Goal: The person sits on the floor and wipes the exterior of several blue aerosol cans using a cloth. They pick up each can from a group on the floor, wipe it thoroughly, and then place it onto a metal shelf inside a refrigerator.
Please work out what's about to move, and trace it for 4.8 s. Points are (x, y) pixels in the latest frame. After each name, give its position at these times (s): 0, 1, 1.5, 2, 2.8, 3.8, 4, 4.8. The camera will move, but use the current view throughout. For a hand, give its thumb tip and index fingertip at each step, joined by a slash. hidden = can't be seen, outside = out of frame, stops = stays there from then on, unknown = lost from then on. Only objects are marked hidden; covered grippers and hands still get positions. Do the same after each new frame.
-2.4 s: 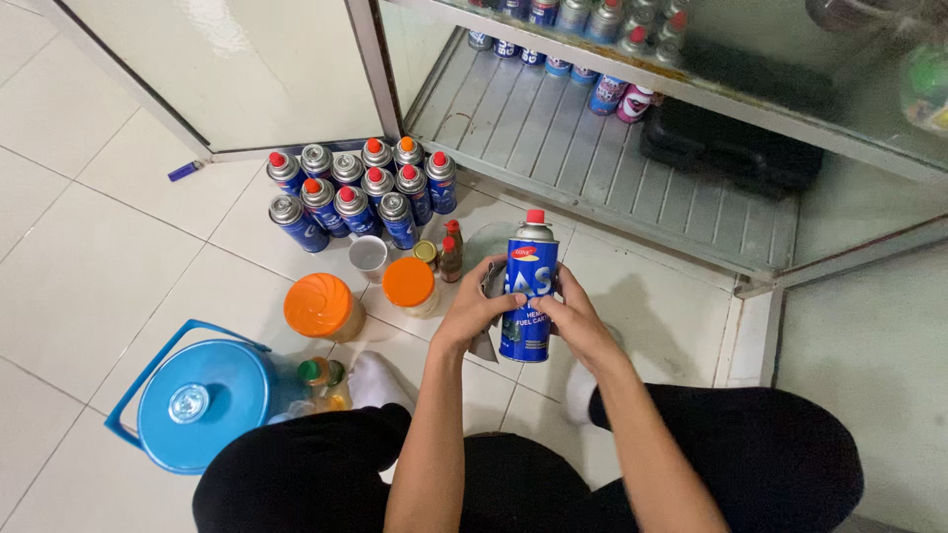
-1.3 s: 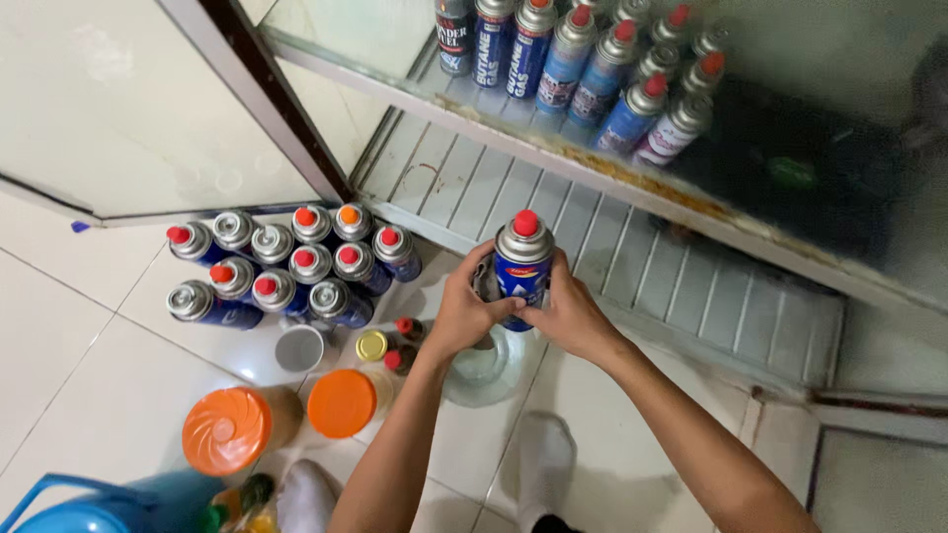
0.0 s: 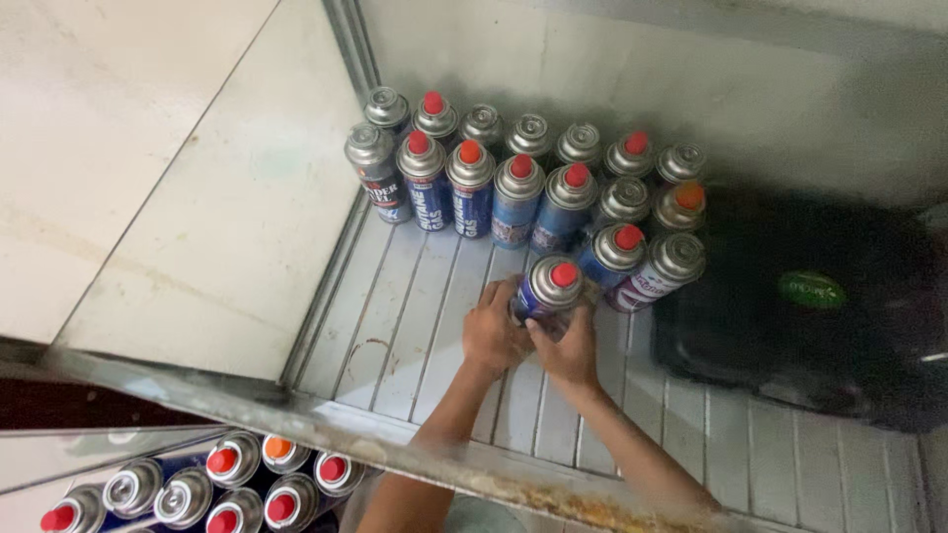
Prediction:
blue gas can with red cap: (545, 290) (557, 252) (549, 249) stops
blue gas can with red cap: (293, 512) (293, 512) (293, 512) (293, 512) (293, 512) outside outside outside
gray cloth: (517, 329) (524, 291) (509, 295) (459, 415) outside hidden hidden hidden
left hand: (537, 322)/(519, 275) (553, 296)/(521, 265) (519, 295)/(501, 267) (479, 390)/(478, 379) outside outside outside outside
right hand: (531, 324)/(558, 289) (538, 314)/(566, 276) (547, 340)/(568, 315) (492, 424)/(504, 388) outside outside/(266, 522) outside outside

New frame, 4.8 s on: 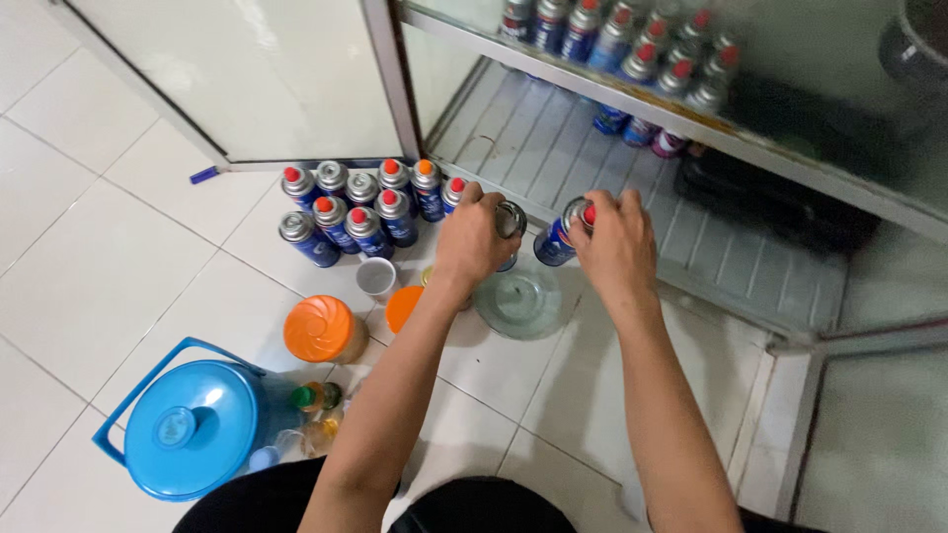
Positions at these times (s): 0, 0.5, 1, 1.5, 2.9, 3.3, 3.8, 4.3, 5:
blue gas can with red cap: (564, 234) (580, 287) (593, 291) (618, 301) (543, 335) (568, 336) (559, 335) (558, 334) (565, 320)
blue gas can without cap: (507, 234) (540, 275) (527, 269) (532, 270) (541, 278) stops
gray cloth: hidden hidden hidden (518, 314) (596, 345) (525, 321) (516, 307) (595, 342) (568, 330)
left hand: (513, 238)/(502, 203) (547, 280)/(538, 251) (533, 278)/(525, 249) (526, 269)/(519, 266) (598, 350)/(590, 319) (538, 313)/(529, 295) (529, 299)/(512, 286) (590, 349)/(594, 319) (567, 328)/(555, 305)
right hand: (573, 219)/(590, 196) (598, 284)/(611, 267) (625, 285)/(635, 269) (684, 309)/(677, 293) (617, 340)/(603, 329) (635, 336)/(612, 328) (622, 334)/(600, 330) (633, 338)/(617, 329) (630, 337)/(618, 328)

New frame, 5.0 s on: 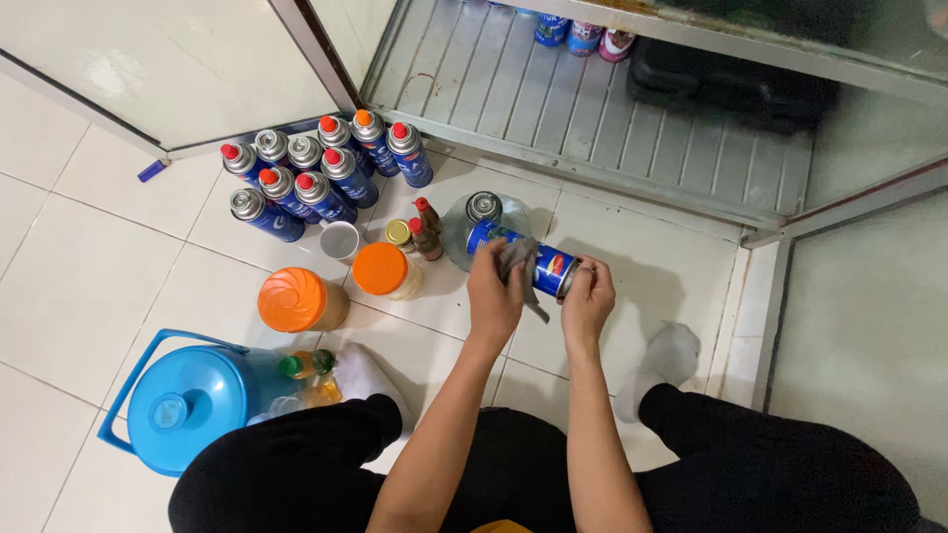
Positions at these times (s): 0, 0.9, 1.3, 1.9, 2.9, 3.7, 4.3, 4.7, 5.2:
blue gas can with red cap: (524, 259) (525, 271) (511, 267) (519, 276) (525, 274) (517, 277) (521, 277) (503, 272) (516, 277)
gray cloth: (520, 265) (510, 287) (555, 268) (475, 270) (502, 294) (506, 287) (495, 297) (542, 275) (476, 274)
left hand: (519, 263)/(504, 243) (511, 265)/(503, 236) (561, 288)/(553, 255) (482, 251)/(467, 232) (496, 252)/(491, 233) (514, 257)/(502, 237) (485, 249)/(481, 235) (544, 269)/(544, 248) (481, 247)/(468, 232)
right hand: (587, 263)/(576, 257) (590, 267)/(576, 262) (582, 266)/(570, 262) (581, 265)/(563, 263) (588, 271)/(570, 261) (570, 267)/(552, 264) (579, 270)/(561, 261) (568, 263)/(555, 258) (581, 263)/(562, 260)

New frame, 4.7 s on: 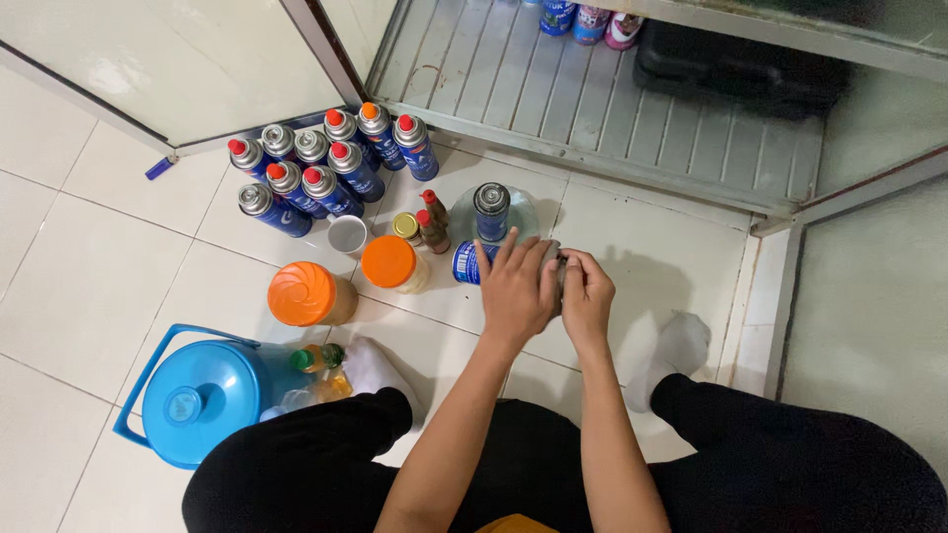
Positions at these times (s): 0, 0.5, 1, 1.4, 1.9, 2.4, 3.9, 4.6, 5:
gray cloth: (548, 269) (482, 269) (532, 272) (502, 291) (474, 257) (552, 265) (476, 269) (489, 263) (520, 265)
left hand: (551, 263)/(549, 242) (486, 242)/(473, 227) (541, 261)/(533, 238) (500, 246)/(492, 230) (482, 241)/(466, 220) (559, 272)/(553, 248) (472, 248)/(462, 231) (500, 255)/(491, 228) (529, 264)/(526, 236)
right hand: (574, 257)/(561, 252) (588, 256)/(568, 254) (575, 261)/(558, 253) (583, 262)/(561, 255) (571, 261)/(544, 275) (580, 269)/(560, 261) (575, 264)/(557, 259) (576, 263)/(553, 261) (586, 262)/(567, 252)

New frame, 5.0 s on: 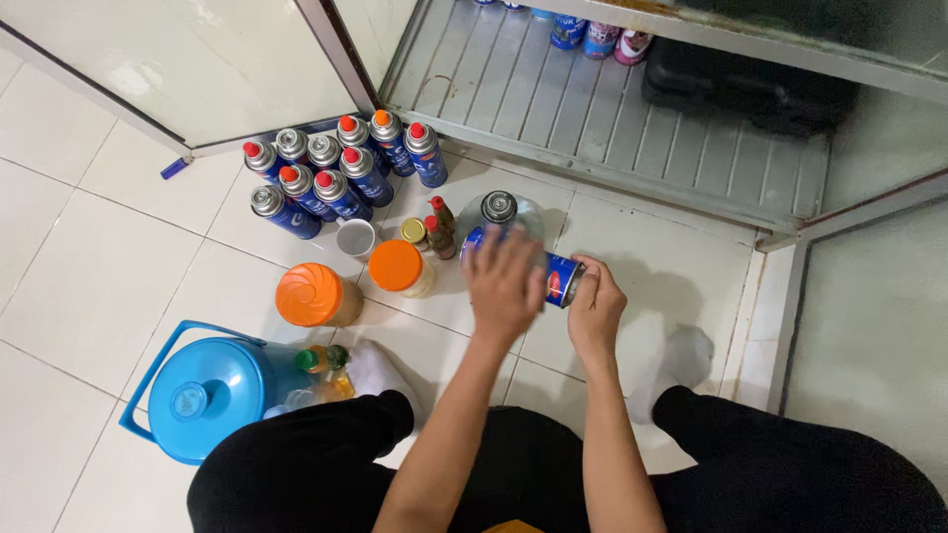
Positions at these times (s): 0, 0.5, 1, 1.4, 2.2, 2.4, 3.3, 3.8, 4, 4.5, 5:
blue gas can with red cap: (527, 268) (530, 268) (538, 268) (521, 273) (524, 273) (512, 266) (554, 264) (542, 299) (528, 310) (550, 297) (538, 306)
gray cloth: (529, 269) (525, 272) (505, 268) (474, 262) (501, 282) (551, 267) (510, 303) (534, 323) (521, 318) (543, 280) (529, 320)
left hand: (538, 269)/(535, 241) (530, 260)/(510, 234) (503, 247)/(492, 224) (469, 243)/(458, 226) (497, 251)/(490, 231) (554, 272)/(549, 249) (495, 253)/(506, 250) (515, 249)/(531, 245) (510, 240)/(529, 239) (554, 260)/(554, 236) (515, 247)/(520, 231)
right hand: (595, 268)/(576, 258) (598, 266)/(579, 256) (604, 270)/(584, 259) (580, 268)/(555, 269) (583, 269)/(566, 258) (579, 269)/(565, 261) (593, 269)/(592, 242) (550, 277)/(560, 254) (523, 297)/(542, 265) (553, 271)/(571, 261) (551, 265)/(557, 260)

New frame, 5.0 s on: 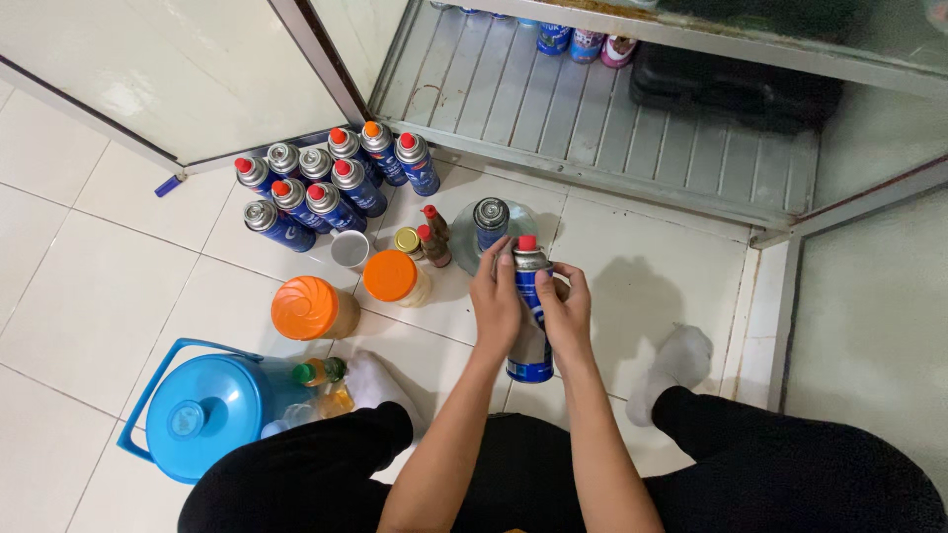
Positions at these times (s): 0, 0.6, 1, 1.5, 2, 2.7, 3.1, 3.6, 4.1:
blue gas can with red cap: (530, 314) (539, 319) (547, 325) (542, 332) (543, 318) (497, 252) (488, 241) (534, 242) (549, 168)
gray cloth: (521, 329) (529, 334) (541, 272) (532, 357) (529, 337) (477, 323) (467, 323) (501, 307) (513, 236)
left hand: (505, 257)/(509, 241) (518, 261)/(524, 245) (547, 283)/(551, 265) (535, 285)/(541, 273) (513, 268)/(519, 260) (499, 266)/(495, 245) (472, 247)/(477, 240) (520, 252)/(516, 235) (541, 181)/(524, 174)
right hand: (542, 273)/(547, 267) (543, 279)/(543, 269) (554, 275)/(549, 267) (541, 277)/(533, 273) (571, 273)/(556, 265) (525, 267)/(517, 251) (491, 257)/(509, 229) (541, 262)/(528, 227) (562, 191)/(543, 146)

